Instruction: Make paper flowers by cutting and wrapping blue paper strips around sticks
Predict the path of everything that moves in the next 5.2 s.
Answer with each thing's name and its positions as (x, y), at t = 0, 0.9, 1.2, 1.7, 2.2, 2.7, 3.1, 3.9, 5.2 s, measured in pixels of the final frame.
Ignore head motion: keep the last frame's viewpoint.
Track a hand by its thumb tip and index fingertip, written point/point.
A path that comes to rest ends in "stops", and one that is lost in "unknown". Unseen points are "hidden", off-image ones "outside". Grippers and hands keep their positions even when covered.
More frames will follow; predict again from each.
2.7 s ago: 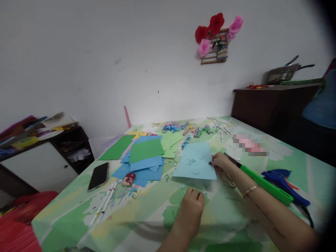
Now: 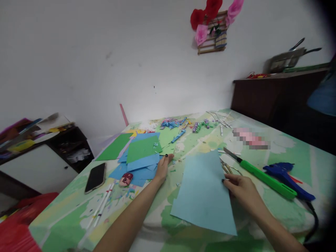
light blue paper sheet: (204, 190) (216, 184) (201, 181) (202, 179) (199, 180) (202, 181) (202, 178) stops
left hand: (168, 155)/(174, 156) (180, 171)/(185, 164) (172, 168)/(177, 163) (206, 217)/(202, 196) (188, 213)/(182, 194) (192, 213)/(191, 207) (192, 207)/(195, 206) (181, 193)/(178, 200) (205, 221)/(206, 202)
right hand: (225, 182)/(219, 178) (232, 174)/(227, 170) (219, 173)/(214, 171) (218, 196)/(206, 190) (200, 181)/(193, 181) (226, 219)/(215, 195) (218, 209)/(211, 205) (228, 195)/(234, 202) (232, 215)/(218, 203)

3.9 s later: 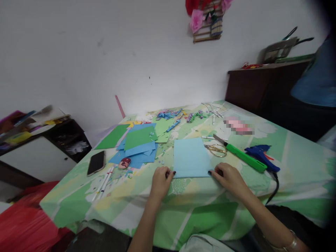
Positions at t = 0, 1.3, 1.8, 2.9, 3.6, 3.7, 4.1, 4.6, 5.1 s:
left hand: (173, 172)/(170, 177) (191, 190)/(193, 177) (193, 191)/(194, 178) (184, 192)/(181, 177) (179, 173)/(178, 173) (178, 172)/(178, 173) (178, 172)/(178, 172) (179, 172)/(178, 173) (187, 177)/(180, 174)
right hand: (212, 171)/(217, 176) (213, 185)/(203, 177) (202, 192)/(192, 179) (189, 192)/(183, 180) (185, 193)/(184, 179) (186, 192)/(184, 178) (185, 191)/(183, 178) (189, 192)/(189, 180) (209, 189)/(208, 181)

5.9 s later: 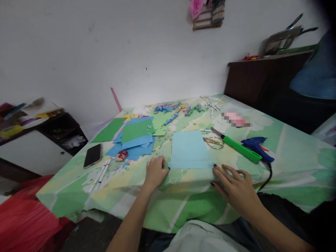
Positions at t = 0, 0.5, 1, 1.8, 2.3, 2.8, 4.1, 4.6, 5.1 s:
light blue paper sheet: (190, 150) (187, 151) (187, 150) (188, 148) (188, 150) (187, 151) (182, 147) stops
green utility knife: (237, 146) (237, 146) (237, 146) (237, 146) (233, 143) (229, 146) (232, 159) (231, 160) (230, 162)
left hand: (165, 168)/(164, 167) (161, 167)/(161, 169) (162, 168)/(160, 172) (158, 169)/(157, 173) (176, 162)/(175, 157) (178, 165)/(175, 167) (189, 157)/(199, 160) stops
right hand: (215, 180)/(213, 170) (221, 167)/(218, 161) (215, 157)/(215, 160) (174, 151)/(168, 145) (242, 150)/(241, 147) (239, 156)/(236, 154) (251, 159)/(235, 155) (250, 159)/(234, 156) (248, 161)/(233, 158)

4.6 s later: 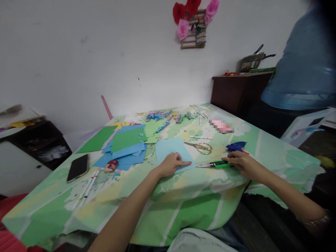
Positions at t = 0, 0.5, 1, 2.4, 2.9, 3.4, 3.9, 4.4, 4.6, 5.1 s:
green utility knife: (218, 165) (217, 166) (216, 166) (208, 168) (208, 169) (203, 172) (215, 168) (219, 159) (216, 160) (199, 171)
left hand: (180, 163)/(191, 164) (180, 164)/(189, 163) (178, 167)/(186, 166) (178, 165)/(184, 162) (178, 165)/(184, 162) (178, 165)/(184, 162) (182, 169)/(182, 166) (181, 168)/(179, 166) stops
right hand: (233, 162)/(221, 160) (232, 164)/(220, 162) (233, 165)/(220, 162) (224, 167)/(212, 164) (223, 167)/(211, 165) (222, 170)/(208, 166) (232, 170)/(220, 165) (235, 164)/(225, 157) (234, 165)/(223, 158) (213, 169)/(202, 167)

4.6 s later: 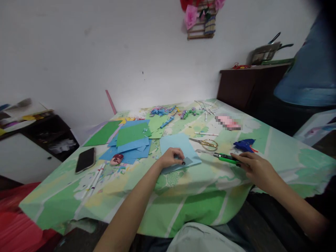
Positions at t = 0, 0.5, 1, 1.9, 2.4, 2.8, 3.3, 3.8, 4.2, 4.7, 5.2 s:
green utility knife: (223, 157) (206, 167) (206, 167) (205, 168) (205, 169) (202, 169) (201, 169) (200, 170) (201, 171) (200, 171) (198, 171)
left hand: (186, 164)/(184, 161) (184, 165)/(184, 160) (176, 166)/(176, 164) (176, 165)/(175, 164) (176, 166)/(175, 163) (176, 165)/(175, 163) (177, 165)/(175, 163) (176, 165)/(175, 163) (171, 167)/(173, 165) (166, 168)/(172, 167) (165, 167)/(172, 167)
right hand: (242, 163)/(231, 155) (220, 166)/(208, 163) (222, 167)/(209, 163) (219, 168)/(207, 164) (220, 168)/(206, 165) (218, 171)/(203, 166) (218, 172)/(202, 166) (217, 172)/(201, 166) (218, 173)/(203, 167) (217, 172)/(202, 166) (214, 173)/(199, 167)

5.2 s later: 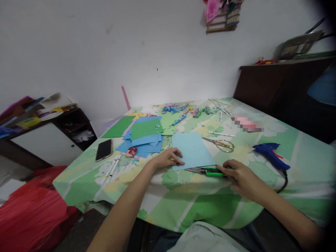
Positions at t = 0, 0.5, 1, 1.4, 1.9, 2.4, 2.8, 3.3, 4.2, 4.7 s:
light blue paper sheet: (191, 150) (191, 150) (191, 150) (191, 150) (191, 150) (192, 149) (193, 149) (192, 148) (191, 133) (190, 132)
green utility knife: (211, 172) (207, 171) (206, 173) (202, 173) (195, 177) (238, 148) (237, 142) (242, 148) stops
left hand: (177, 164)/(184, 164) (177, 164)/(183, 165) (177, 164)/(184, 165) (177, 164)/(184, 165) (178, 164)/(184, 165) (191, 170)/(188, 160) (189, 166)/(190, 162) (182, 165)/(185, 164) (184, 128)/(182, 124) (183, 127)/(180, 120)
right hand: (230, 175)/(213, 167) (226, 174)/(211, 167) (226, 176)/(209, 168) (220, 178)/(205, 169) (214, 179)/(199, 172) (247, 156)/(244, 146) (234, 150)/(229, 145) (200, 151)/(199, 142) (205, 129)/(204, 125) (190, 139)/(188, 140)

